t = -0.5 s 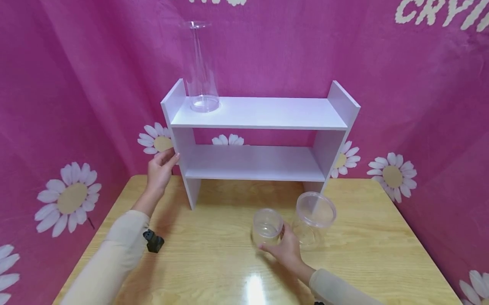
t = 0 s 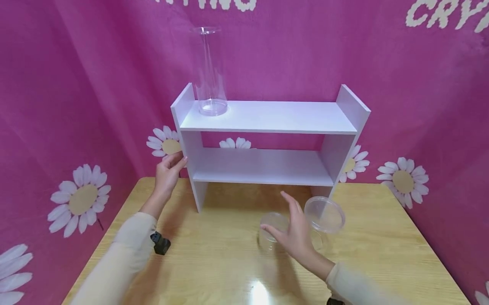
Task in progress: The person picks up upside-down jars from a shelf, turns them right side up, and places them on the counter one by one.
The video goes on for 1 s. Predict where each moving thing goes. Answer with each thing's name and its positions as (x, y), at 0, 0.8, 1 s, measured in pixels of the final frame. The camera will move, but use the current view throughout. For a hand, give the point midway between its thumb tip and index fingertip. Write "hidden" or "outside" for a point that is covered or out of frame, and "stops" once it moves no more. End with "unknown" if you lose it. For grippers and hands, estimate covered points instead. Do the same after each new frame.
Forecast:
right hand: (274, 206) (247, 88) unknown

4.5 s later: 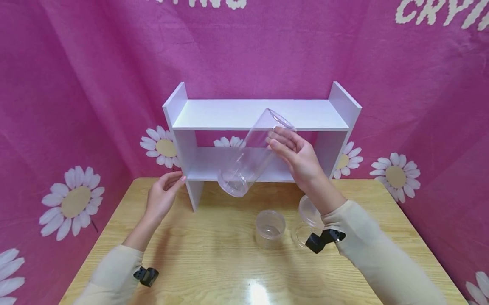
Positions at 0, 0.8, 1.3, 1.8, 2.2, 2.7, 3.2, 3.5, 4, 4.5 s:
tall clear plastic jar: (254, 153) (246, 179) (245, 181) (245, 186) (242, 191) (239, 189) (236, 184) (231, 194) (222, 204) hidden
left hand: (190, 174) (232, 183) (236, 190) (231, 190) (230, 192) (231, 188) (218, 176) (221, 181) (219, 190) unknown
right hand: (276, 137) (270, 165) (268, 169) (267, 167) (255, 191) (258, 189) (251, 195) (246, 204) (294, 182) unknown

